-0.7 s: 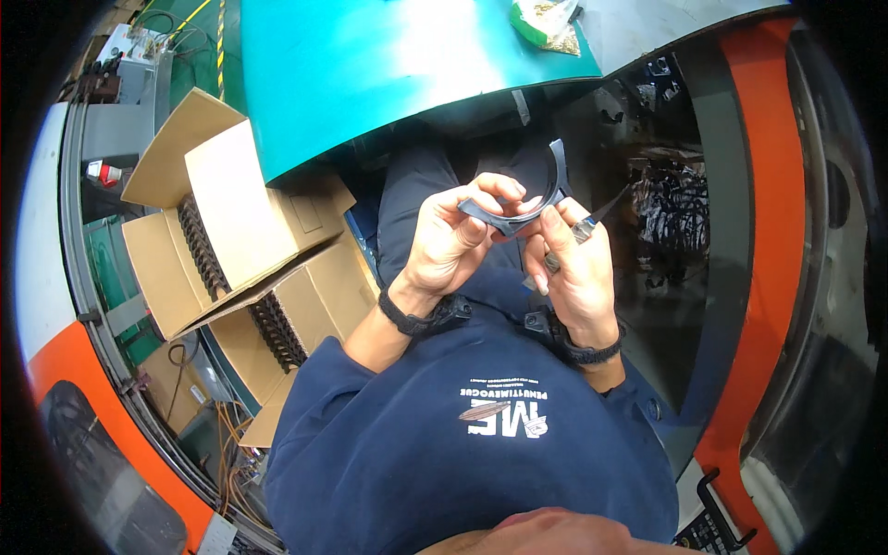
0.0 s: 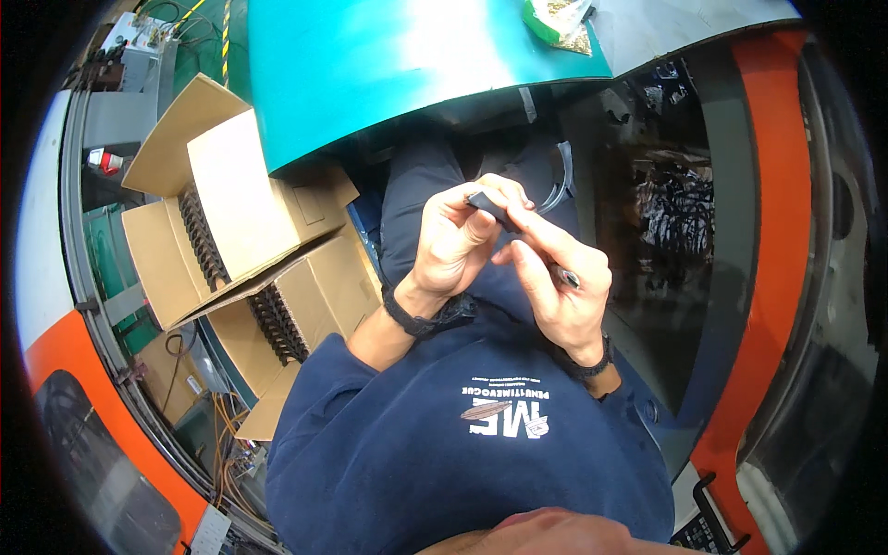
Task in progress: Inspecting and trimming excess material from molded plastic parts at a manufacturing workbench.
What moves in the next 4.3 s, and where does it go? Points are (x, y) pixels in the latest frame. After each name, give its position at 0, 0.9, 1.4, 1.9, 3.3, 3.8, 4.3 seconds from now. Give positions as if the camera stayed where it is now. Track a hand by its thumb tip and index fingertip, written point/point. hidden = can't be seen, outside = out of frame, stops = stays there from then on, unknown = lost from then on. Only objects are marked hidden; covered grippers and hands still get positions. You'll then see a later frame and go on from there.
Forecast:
curved black plastic part: (522, 218) (476, 221) (479, 213) (480, 210) hidden outside outside
slim metal trimming knife: (563, 275) (526, 228) (529, 222) hidden (520, 248) (518, 185) (521, 51)
left hand: (481, 223)/(508, 213) (486, 229)/(487, 216) (486, 219)/(487, 212) (488, 217)/(488, 213) outside outside (388, 74)/(350, 64)
right hand: (513, 250)/(512, 207) (508, 234)/(531, 212) (510, 227)/(531, 209) unknown

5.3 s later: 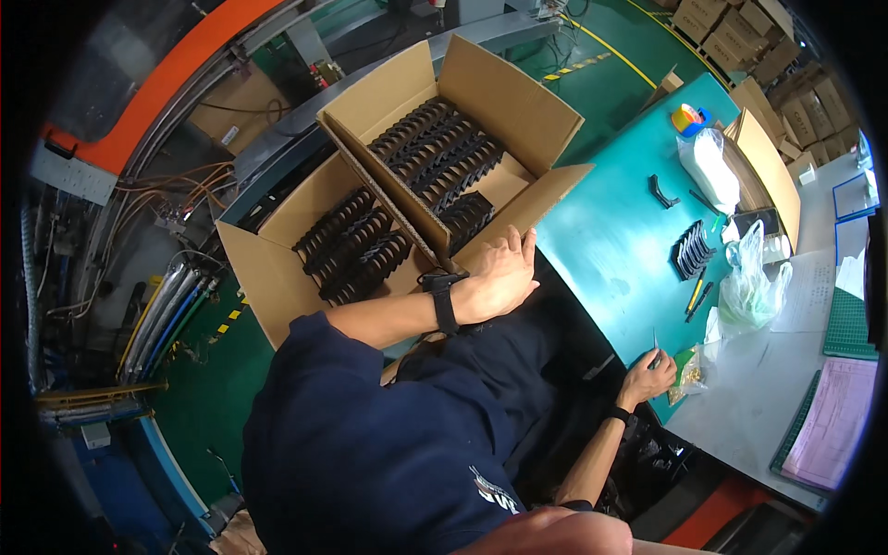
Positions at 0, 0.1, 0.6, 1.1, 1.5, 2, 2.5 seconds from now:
cardboard box flap: (519, 219) (515, 218) (537, 189) (518, 192) (518, 192) (518, 192) hidden
left hand: (530, 281)/(527, 228) (529, 284)/(525, 233) (530, 249)/(520, 212) (572, 286)/(562, 246) (627, 509)/(650, 483) outside/(592, 536) outside
right hand: (657, 351)/(663, 352) (656, 349)/(662, 351) (653, 349)/(659, 350) (653, 349)/(662, 352) outside outside outside

